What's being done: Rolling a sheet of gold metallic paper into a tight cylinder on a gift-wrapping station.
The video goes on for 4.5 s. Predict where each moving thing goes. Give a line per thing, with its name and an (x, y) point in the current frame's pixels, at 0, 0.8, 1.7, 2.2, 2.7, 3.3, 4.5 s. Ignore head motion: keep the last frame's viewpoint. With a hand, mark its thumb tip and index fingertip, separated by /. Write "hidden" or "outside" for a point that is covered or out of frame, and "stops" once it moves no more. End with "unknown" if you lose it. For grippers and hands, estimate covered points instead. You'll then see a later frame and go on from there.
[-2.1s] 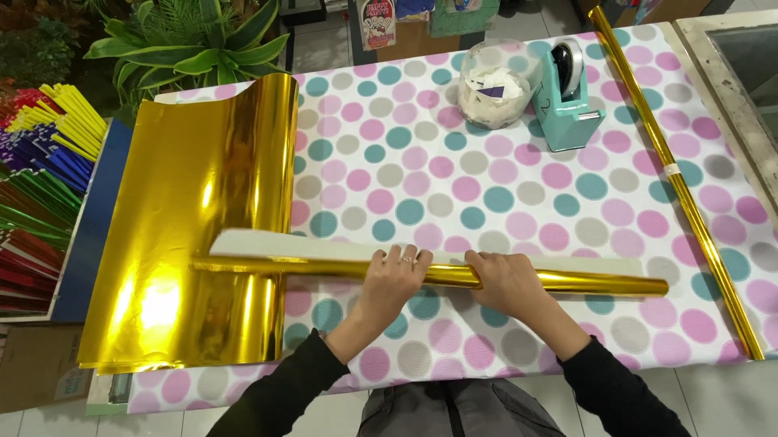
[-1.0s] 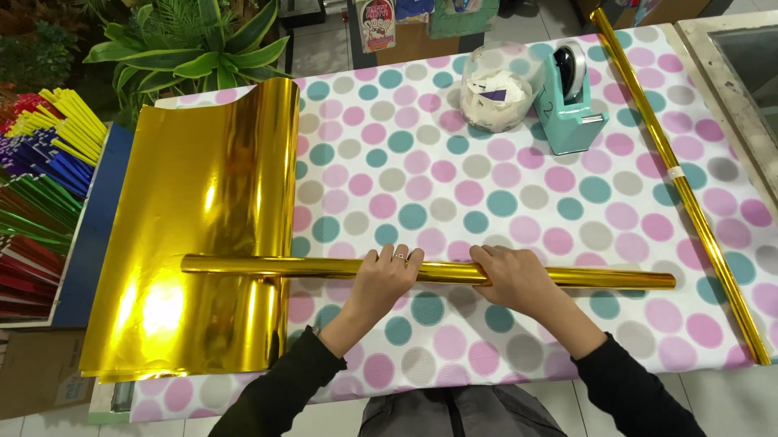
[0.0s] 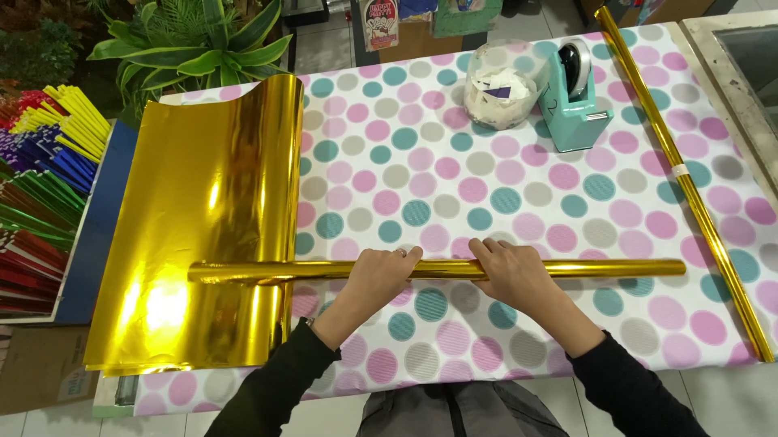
rolled gold metallic paper sheet: (438, 269) (426, 270) (370, 221) (327, 221) (299, 224) (290, 215) (310, 208)
left hand: (402, 280)/(413, 257) (394, 274)/(399, 255) (326, 206)/(359, 218) (293, 199)/(310, 203) (295, 201)/(306, 227) (301, 209)/(314, 234) (312, 191)/(325, 225)
right hand: (479, 280)/(477, 256) (486, 290)/(491, 270) (433, 308)/(450, 307) (455, 321)/(450, 321) (491, 329)/(491, 304) (448, 334)/(433, 291) (449, 320)/(453, 293)

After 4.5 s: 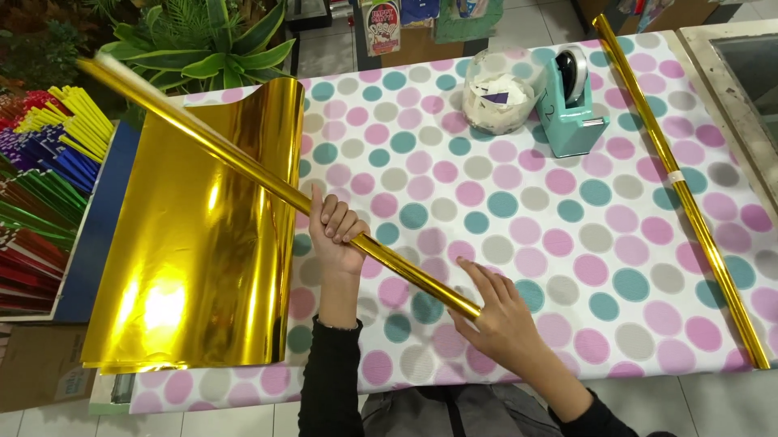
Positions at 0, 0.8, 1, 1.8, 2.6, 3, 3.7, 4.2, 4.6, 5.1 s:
rolled gold metallic paper sheet: (310, 208) (303, 202) (292, 198) (298, 198) (294, 200) (298, 196) (404, 212) (362, 235) (360, 235) (300, 232)
left hand: (312, 190)/(324, 224) (303, 185)/(313, 216) (294, 188)/(310, 220) (289, 181)/(315, 216) (286, 188)/(311, 224) (285, 185)/(302, 204) (366, 239)/(374, 221) (314, 210)/(323, 199) (356, 236)/(379, 235) (268, 220)/(291, 216)
right hand: (446, 321)/(451, 294) (447, 309)/(444, 282) (446, 313)/(439, 283) (448, 310)/(439, 281) (453, 319)/(440, 305) (479, 315)/(458, 300) (399, 221)/(399, 204) (460, 288)/(461, 295) (443, 300)/(441, 279) (484, 323)/(497, 307)

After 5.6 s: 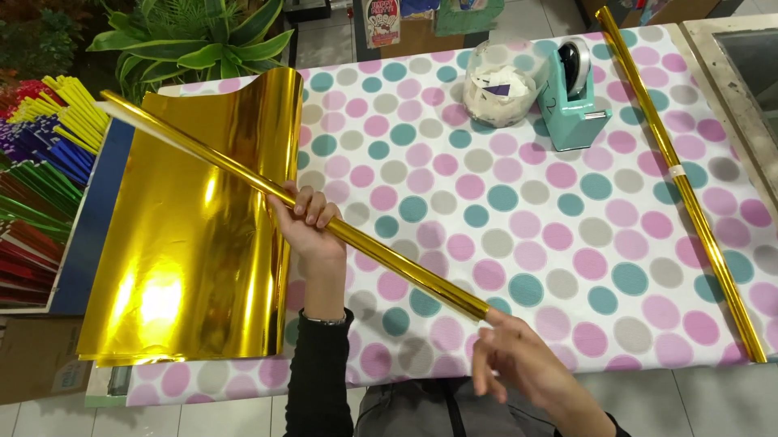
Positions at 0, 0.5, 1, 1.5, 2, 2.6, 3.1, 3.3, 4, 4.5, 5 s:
rolled gold metallic paper sheet: (304, 209) (303, 196) (296, 191) (293, 194) (303, 199) (303, 203) (305, 202) (310, 200) (315, 205) stops
left hand: (270, 198)/(289, 188) (274, 183)/(295, 178) (266, 184)/(286, 176) (264, 185)/(283, 178) (267, 185)/(289, 181) (272, 190)/(294, 187) (281, 190)/(302, 190) (281, 188)/(300, 188) (287, 190)/(306, 193) stops
right hand: (479, 337)/(477, 330) (502, 310)/(474, 299) (510, 298)/(480, 285) (507, 309)/(475, 287) (485, 330)/(461, 297) (462, 333)/(458, 299) (467, 321)/(482, 337) (474, 315)/(468, 320) (470, 316)/(480, 336) stops

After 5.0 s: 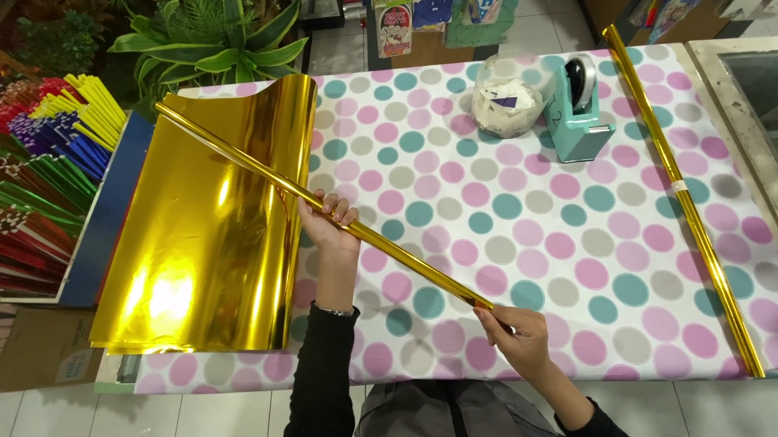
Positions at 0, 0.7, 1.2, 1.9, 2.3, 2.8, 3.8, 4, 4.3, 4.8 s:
rolled gold metallic paper sheet: (328, 209) (329, 218) (311, 215) (313, 208) (330, 209) (330, 216) (403, 208) (407, 194) (389, 222) (356, 219)
left hand: (302, 195)/(320, 198) (301, 200)/(319, 202) (284, 199)/(303, 200) (282, 195)/(304, 196) (297, 196)/(316, 196) (299, 202)/(318, 204) (368, 204)/(414, 210) (387, 216)/(396, 189) (339, 201)/(356, 205) (355, 220)/(377, 216)
right hand: (478, 315)/(480, 334) (477, 322)/(484, 341) (509, 314)/(492, 308) (522, 301)/(497, 296) (497, 307)/(488, 312) (501, 313)/(500, 343) (435, 166)/(433, 168) (432, 200)/(437, 199) (445, 252)/(459, 247) (445, 287)/(451, 274)

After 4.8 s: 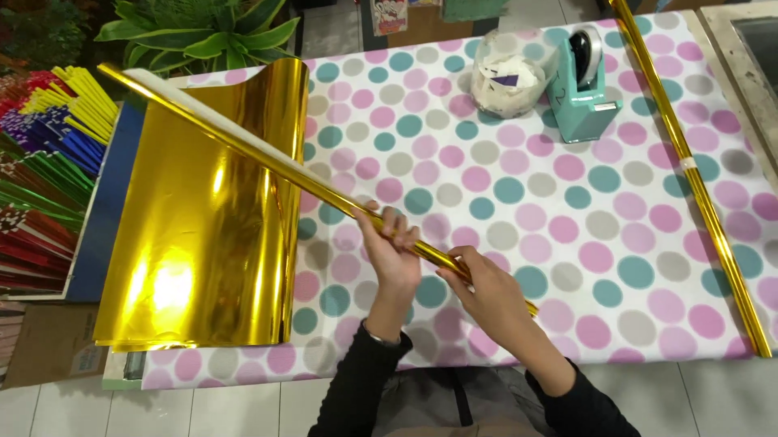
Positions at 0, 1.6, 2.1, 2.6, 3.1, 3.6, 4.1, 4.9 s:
rolled gold metallic paper sheet: (353, 209) (332, 203) (325, 193) (332, 196) (329, 199) (329, 204) (363, 201) (377, 223)
left hand: (351, 209)/(374, 205) (304, 189)/(326, 192) (301, 184)/(326, 185) (307, 181)/(336, 193) (310, 186)/(336, 199) (341, 209)/(369, 213) (374, 208)/(370, 193) (403, 229)/(408, 234)
right hand: (445, 275)/(451, 262) (478, 318)/(475, 319) (476, 311)/(478, 316) (476, 314)/(480, 320) (476, 321)/(472, 310) (471, 284)/(476, 257) (490, 264)/(480, 250) (541, 103)/(540, 113)

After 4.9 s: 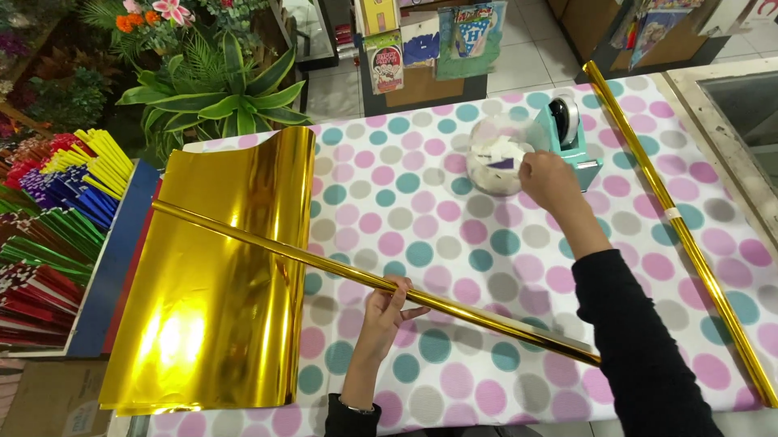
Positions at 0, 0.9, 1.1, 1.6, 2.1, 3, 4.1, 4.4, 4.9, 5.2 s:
rolled gold metallic paper sheet: (379, 283) (381, 282) (378, 281) (380, 284) (375, 284) (380, 310) (362, 322) (360, 322) (398, 311) (392, 306)
small white paper strip: hidden (510, 145) (532, 131) (512, 164) (504, 234) (435, 302) (423, 306) (422, 306) (433, 309) (433, 317)
left hand: (404, 288)/(408, 292) (407, 289)/(411, 292) (406, 289)/(410, 290) (406, 288)/(408, 289) (407, 288)/(403, 282) (423, 305)/(414, 300) (439, 322)/(422, 301) (440, 324)/(421, 307) (427, 308)/(413, 301) (405, 296)/(414, 300)
right hand: (527, 164)/(527, 172) (514, 144)/(511, 149) (519, 135)/(522, 137) (498, 184)/(502, 182) (484, 224)/(490, 222) (449, 308)/(445, 303) (434, 314)/(429, 314) (438, 315)/(436, 318) (435, 324)/(428, 316) (442, 315)/(430, 311)

